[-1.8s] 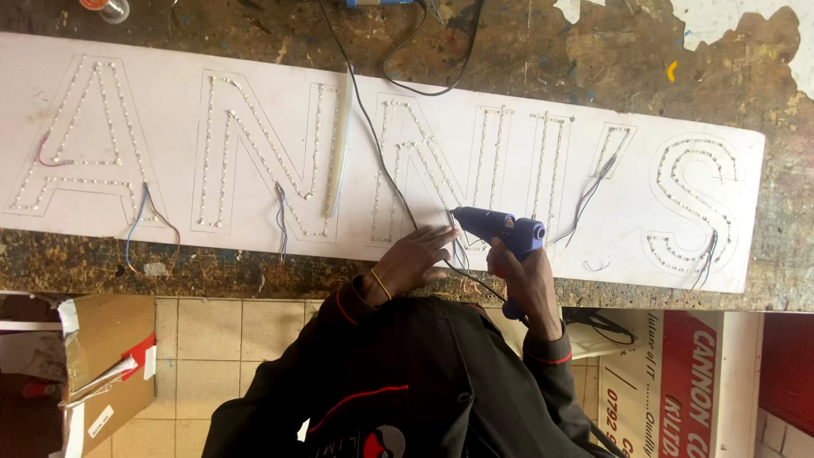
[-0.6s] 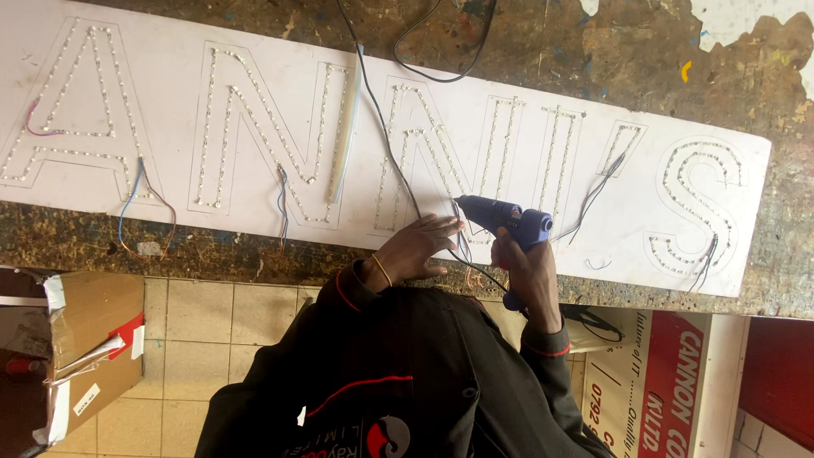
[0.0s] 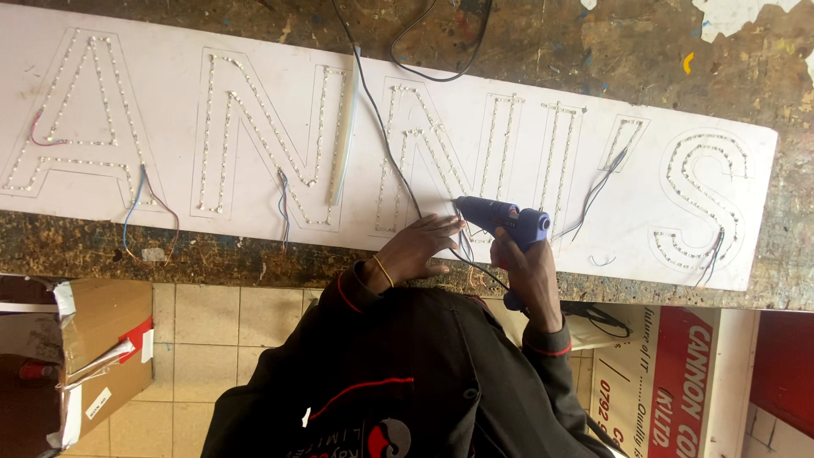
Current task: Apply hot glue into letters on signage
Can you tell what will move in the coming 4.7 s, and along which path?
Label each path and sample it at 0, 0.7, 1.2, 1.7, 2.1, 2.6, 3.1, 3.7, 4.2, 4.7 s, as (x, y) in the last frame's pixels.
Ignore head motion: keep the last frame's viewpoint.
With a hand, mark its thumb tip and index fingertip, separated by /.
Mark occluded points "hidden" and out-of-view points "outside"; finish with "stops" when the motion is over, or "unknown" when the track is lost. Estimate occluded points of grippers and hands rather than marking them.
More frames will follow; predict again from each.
blue hot glue gun: (506, 220) (505, 222) (511, 224) (512, 225) (509, 225) (510, 224) (518, 235) (545, 227) (539, 255) (532, 272)
left hand: (449, 270)/(456, 250) (449, 270)/(451, 254) (448, 269)/(444, 257) (445, 269)/(440, 257) (445, 270)/(441, 257) (444, 267)/(439, 257) (447, 246)/(445, 248) (443, 246)/(459, 242) (445, 259)/(469, 246) (444, 252)/(457, 248)
right hand: (500, 231)/(499, 225) (498, 234)/(501, 225) (503, 239)/(506, 230) (505, 237)/(505, 225) (503, 236)/(502, 227) (506, 238)/(504, 228) (509, 247)/(507, 238) (535, 241)/(532, 231) (525, 267)/(522, 258) (519, 282)/(511, 286)

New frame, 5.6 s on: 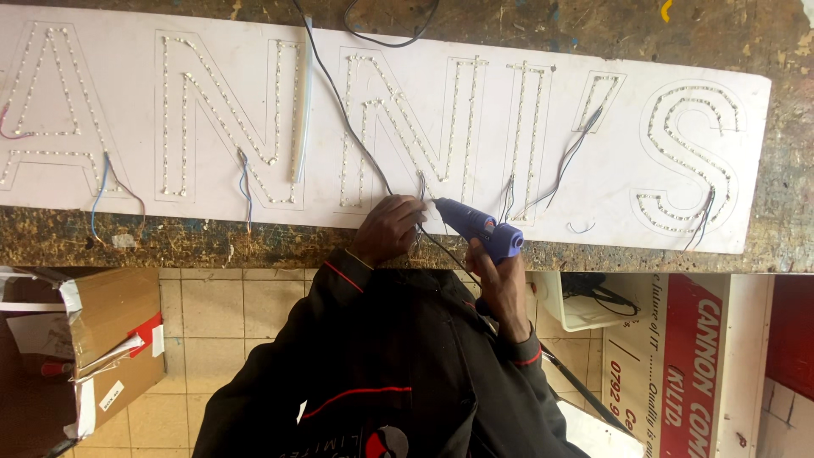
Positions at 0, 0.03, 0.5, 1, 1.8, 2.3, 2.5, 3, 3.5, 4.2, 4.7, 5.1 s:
blue hot glue gun: (483, 229) (483, 230) (491, 226) (507, 216) (495, 205) (496, 203) (499, 209) (496, 243) (490, 247) (498, 236) (512, 208) (509, 206)
right hand: (470, 239)/(465, 256) (471, 238)/(465, 256) (475, 234)/(470, 246) (484, 227)/(482, 222) (483, 215)/(481, 216) (482, 210)/(479, 214) (487, 221)/(484, 226) (483, 256)/(481, 253) (479, 255)/(466, 277) (497, 241)/(467, 259) (494, 224)/(481, 224) (494, 219)/(481, 234)

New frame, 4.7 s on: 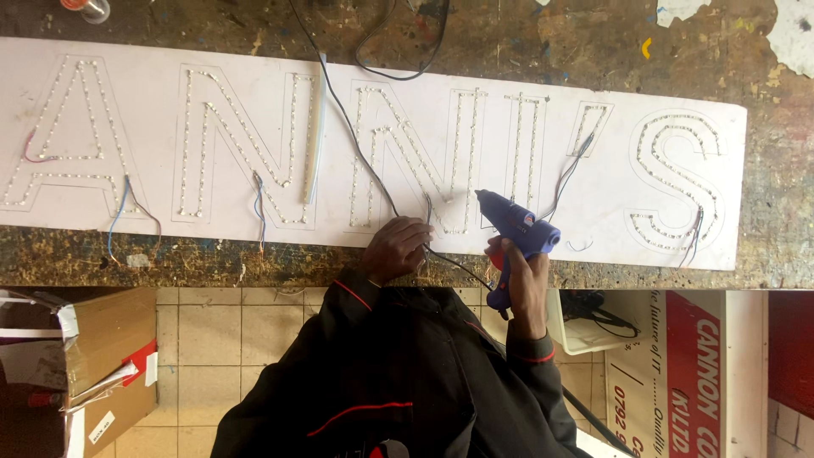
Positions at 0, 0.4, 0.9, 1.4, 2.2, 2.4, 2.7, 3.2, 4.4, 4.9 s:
blue hot glue gun: (519, 225) (515, 224) (517, 223) (523, 195) (501, 173) (501, 173) (521, 170) (515, 169) (537, 125) (531, 110)
left hand: (423, 241)/(430, 241) (423, 242)/(432, 240) (423, 241)/(432, 240) (419, 241)/(423, 242) (420, 236)/(423, 238) (420, 237)/(422, 237) (419, 237)/(421, 238) (419, 235)/(422, 237) (411, 227)/(420, 228) (413, 226)/(421, 227)
right hand: (502, 241)/(489, 241) (501, 236)/(489, 251) (503, 237)/(493, 245) (512, 210)/(500, 211) (492, 180)/(484, 184) (489, 182)/(483, 187) (517, 179)/(505, 182) (509, 174)/(497, 189) (529, 132)/(515, 144) (523, 116)/(514, 130)

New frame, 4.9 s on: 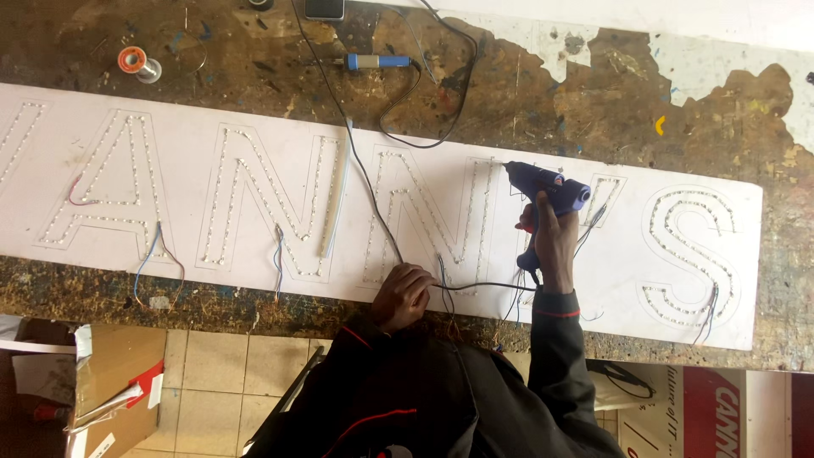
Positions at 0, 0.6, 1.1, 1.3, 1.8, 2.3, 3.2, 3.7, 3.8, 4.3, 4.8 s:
blue hot glue gun: (548, 187) (547, 189) (545, 188) (545, 197) (539, 184) (536, 181) (538, 182) (538, 183) (535, 182) (539, 194) (531, 191)

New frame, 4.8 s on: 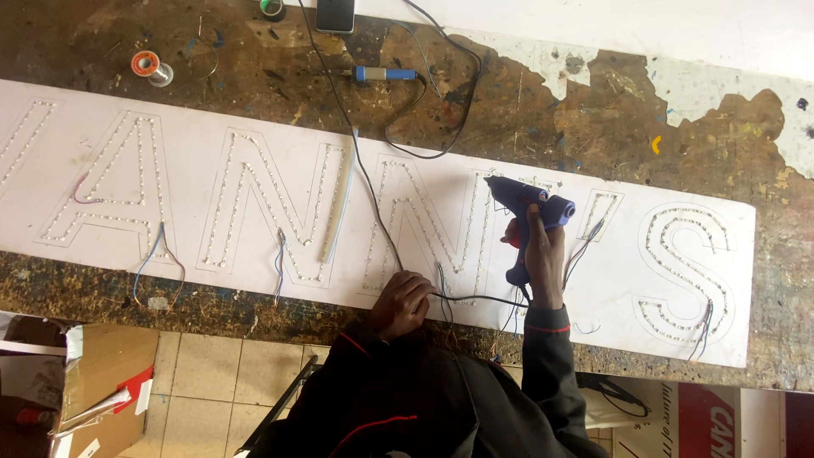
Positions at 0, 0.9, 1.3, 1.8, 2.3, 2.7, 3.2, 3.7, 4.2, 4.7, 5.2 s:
blue hot glue gun: (530, 202) (525, 196) (524, 204) (528, 201) (541, 217) (577, 250) (582, 267) (575, 282) (596, 263) (617, 225) (626, 221)
left hand: (426, 293)/(435, 296) (427, 292)/(434, 295) (428, 293)/(435, 295) (427, 292)/(435, 295) (427, 292)/(435, 295) (429, 291)/(435, 290) (430, 289)/(436, 290) (421, 287)/(426, 294) (428, 294)/(429, 296) (502, 261)/(502, 257) (544, 262)/(545, 253)
right hand: (532, 203)/(515, 218) (526, 194)/(508, 214) (523, 202)/(508, 221) (527, 204)/(513, 219) (547, 220)/(531, 228) (580, 263)/(565, 258) (582, 282)/(570, 268) (574, 296)/(567, 282) (598, 278)/(597, 264) (614, 234)/(609, 227) (616, 233)/(616, 230)

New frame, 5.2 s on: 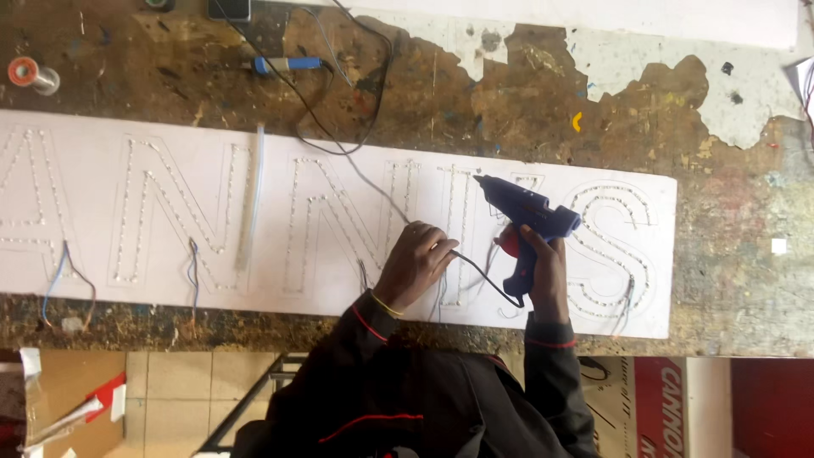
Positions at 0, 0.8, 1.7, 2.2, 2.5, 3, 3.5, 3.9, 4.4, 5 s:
blue hot glue gun: (528, 210) (490, 200) (476, 192) (480, 194) (480, 205) (495, 191) (490, 188) (496, 191) (497, 192) (520, 214)
left hand: (455, 255)/(454, 246) (436, 251)/(441, 246) (439, 252)/(438, 234) (441, 259)/(438, 231) (441, 254)/(437, 231) (456, 235)/(438, 209) (455, 235)/(441, 210) (452, 235)/(441, 211) stops
right hand: (517, 223)/(522, 219) (480, 208)/(468, 223) (469, 201)/(463, 222) (471, 202)/(465, 225) (469, 218)/(462, 227) (487, 200)/(477, 219) (482, 195)/(476, 213) (488, 197)/(484, 207) (492, 196)/(487, 207) (517, 220)/(505, 223)

